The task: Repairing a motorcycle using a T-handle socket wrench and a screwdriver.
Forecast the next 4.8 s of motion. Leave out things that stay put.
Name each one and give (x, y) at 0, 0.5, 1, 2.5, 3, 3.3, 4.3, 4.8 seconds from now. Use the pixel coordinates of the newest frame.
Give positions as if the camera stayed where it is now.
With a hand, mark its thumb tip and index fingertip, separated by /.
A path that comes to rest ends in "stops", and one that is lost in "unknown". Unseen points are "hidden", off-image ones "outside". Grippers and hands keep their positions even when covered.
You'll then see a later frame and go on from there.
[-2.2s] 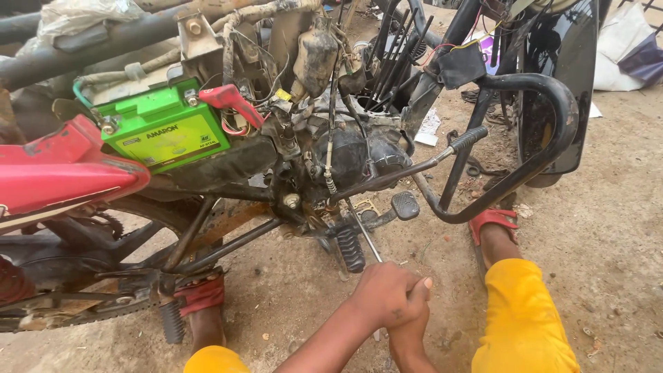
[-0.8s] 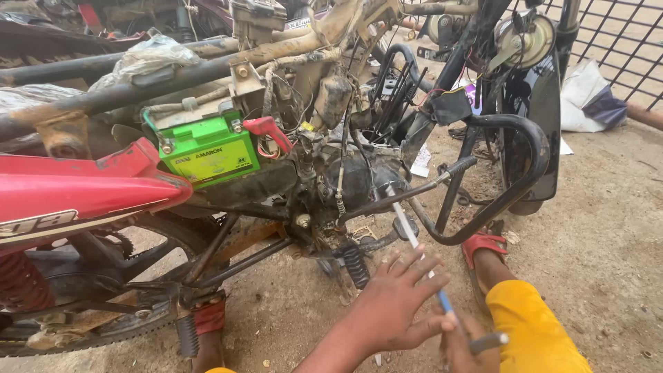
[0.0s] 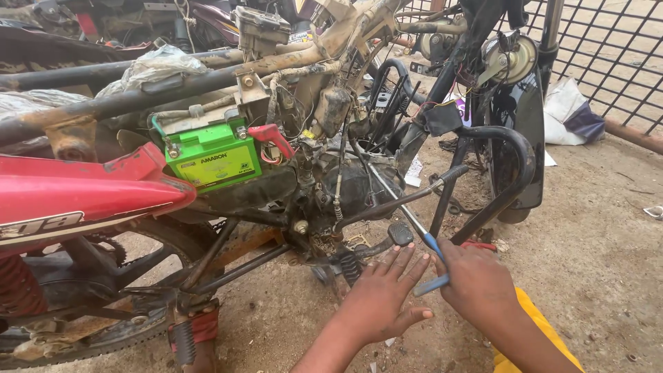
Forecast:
left hand: (432, 316)/(424, 257) (431, 309)/(418, 251) (433, 308)/(421, 251) (440, 303)/(427, 290) (430, 301)/(413, 283) (435, 288)/(421, 272) (391, 246)/(421, 252) (409, 236)/(441, 263)
right hand: (439, 264)/(441, 240) (428, 267)/(431, 241) (435, 267)/(438, 243) (469, 260)/(505, 233) (424, 275)/(435, 239) (426, 275)/(435, 238) (432, 271)/(453, 276) (433, 275)/(453, 280)

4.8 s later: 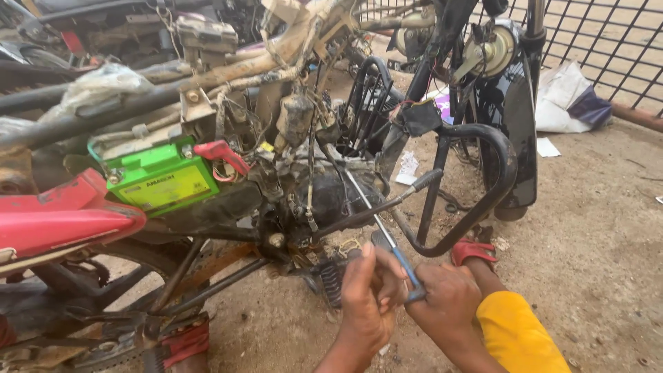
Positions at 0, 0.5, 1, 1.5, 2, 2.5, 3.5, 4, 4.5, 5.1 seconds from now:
T-handle socket wrench with blue grip: (385, 234) (387, 224) (386, 236) (445, 298) (555, 277) (386, 245) (377, 225) (361, 232) (366, 233) (371, 237)
kick-start lever with rubber tip: (383, 207) (383, 207) (383, 207) (391, 225) (371, 244) (375, 199) (368, 190) stops
left hand: (363, 246)/(397, 275) (392, 218)/(428, 254) (377, 243)/(408, 268) (387, 302)/(387, 277) (385, 291)/(383, 250) (366, 241)/(364, 216) (381, 267)/(378, 228) (360, 249)/(370, 221) (296, 275)/(339, 240) (285, 255)/(350, 277)
right hand: (402, 283)/(421, 288) (406, 279)/(417, 275) (411, 284)/(416, 282) (453, 285)/(462, 271) (462, 293)/(474, 273) (396, 283)/(422, 297) (417, 238)/(405, 260) (409, 296)/(395, 263) (395, 278)/(404, 265) (379, 268)/(401, 281)

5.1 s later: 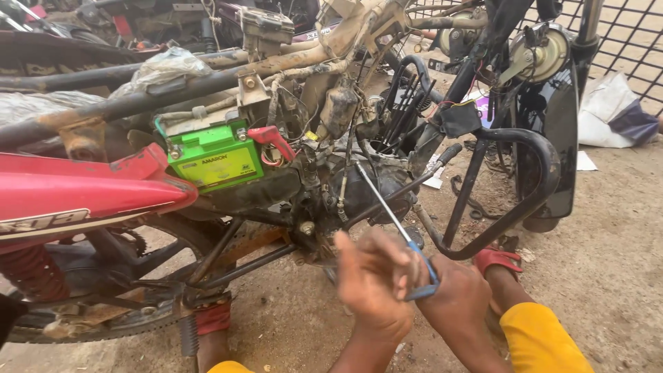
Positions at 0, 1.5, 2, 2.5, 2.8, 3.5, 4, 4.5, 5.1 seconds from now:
T-handle socket wrench with blue grip: (404, 233) (388, 238) (387, 237) (377, 230) (369, 241) (371, 247) (359, 274) (352, 261) (351, 257)
left hand: (333, 239)/(394, 265) (392, 238)/(418, 241) (391, 263)/(387, 238) (389, 280)/(367, 245) (410, 305)/(392, 250) (418, 294)/(420, 289) (411, 347)/(408, 307) (396, 313)/(392, 284) (371, 310)/(369, 259)
right hand: (410, 263)/(431, 277) (417, 278)/(426, 284) (408, 264)/(427, 270) (393, 264)/(415, 259) (406, 294)/(405, 268) (386, 289)/(389, 286) (375, 310)/(381, 294) (368, 309)/(378, 293) (388, 301)/(386, 280)

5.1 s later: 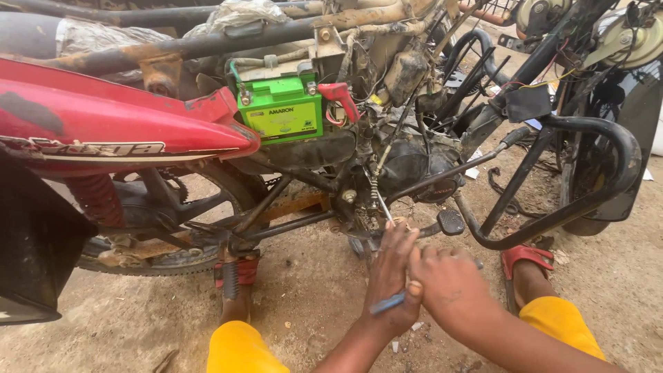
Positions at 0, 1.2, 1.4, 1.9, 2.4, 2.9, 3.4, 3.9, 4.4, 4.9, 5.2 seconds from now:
T-handle socket wrench with blue grip: (395, 230) (393, 233) (393, 234) (396, 266) (394, 258) (388, 257) (385, 262) (384, 265) (386, 257) stops
left hand: (418, 283)/(416, 234) (437, 286)/(428, 254) (434, 294)/(424, 248) (437, 324)/(412, 253) (432, 302)/(408, 256) (424, 292)/(402, 257) (422, 298)/(396, 262) (416, 308)/(394, 264) (429, 307)/(416, 260) (423, 281)/(414, 298) (428, 285)/(421, 300)
right hand: (425, 280)/(425, 259) (411, 274)/(420, 277) (416, 283)/(420, 274) (422, 318)/(424, 305) (409, 302)/(415, 292) (402, 299)/(406, 289) (394, 301)/(402, 302) (395, 303)/(398, 296) (386, 300)/(388, 287) (383, 292)/(382, 289) (390, 292)/(387, 286)

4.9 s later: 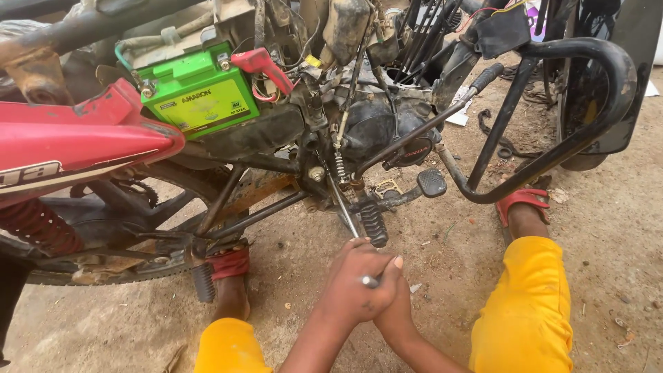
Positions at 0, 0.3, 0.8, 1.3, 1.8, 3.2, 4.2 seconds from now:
T-handle socket wrench with blue grip: (355, 236) (357, 239) (389, 262) (394, 231) (395, 232) (402, 230) (421, 225)
left hand: (395, 266)/(387, 285) (402, 268)/(396, 285) (448, 316)/(436, 298) (444, 281)/(429, 261) (446, 280)/(427, 259) (451, 272)/(436, 252) (465, 275)/(441, 235)
right hand: (364, 275)/(364, 271) (371, 273)/(369, 267) (396, 314)/(399, 296) (396, 278)/(400, 276) (397, 279)/(401, 270) (416, 266)/(424, 272) (430, 263)/(438, 267)

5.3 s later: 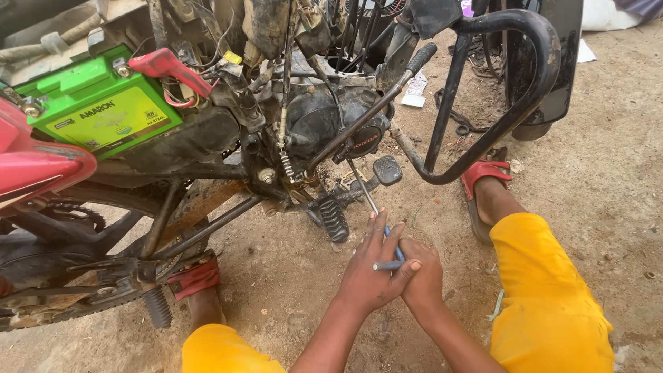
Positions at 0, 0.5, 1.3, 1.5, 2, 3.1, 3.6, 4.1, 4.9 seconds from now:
T-handle socket wrench with blue grip: (378, 217) (380, 216) (383, 215) (387, 216) (462, 212) (452, 174) (442, 176) (431, 184) (476, 192)
left hand: (422, 266)/(399, 225) (415, 264)/(401, 221) (428, 258)/(413, 232) (429, 263)/(413, 228) (513, 283)/(497, 237) (499, 231)/(486, 198) (476, 231)/(462, 194) (443, 222)/(430, 210) (439, 195)/(433, 203)
right hand: (390, 253)/(400, 262) (397, 251)/(401, 242) (398, 248)/(406, 251) (401, 252)/(406, 249) (460, 264)/(473, 252) (462, 221)/(466, 205) (442, 213)/(441, 214) (457, 200)/(435, 206) (481, 230)/(484, 210)

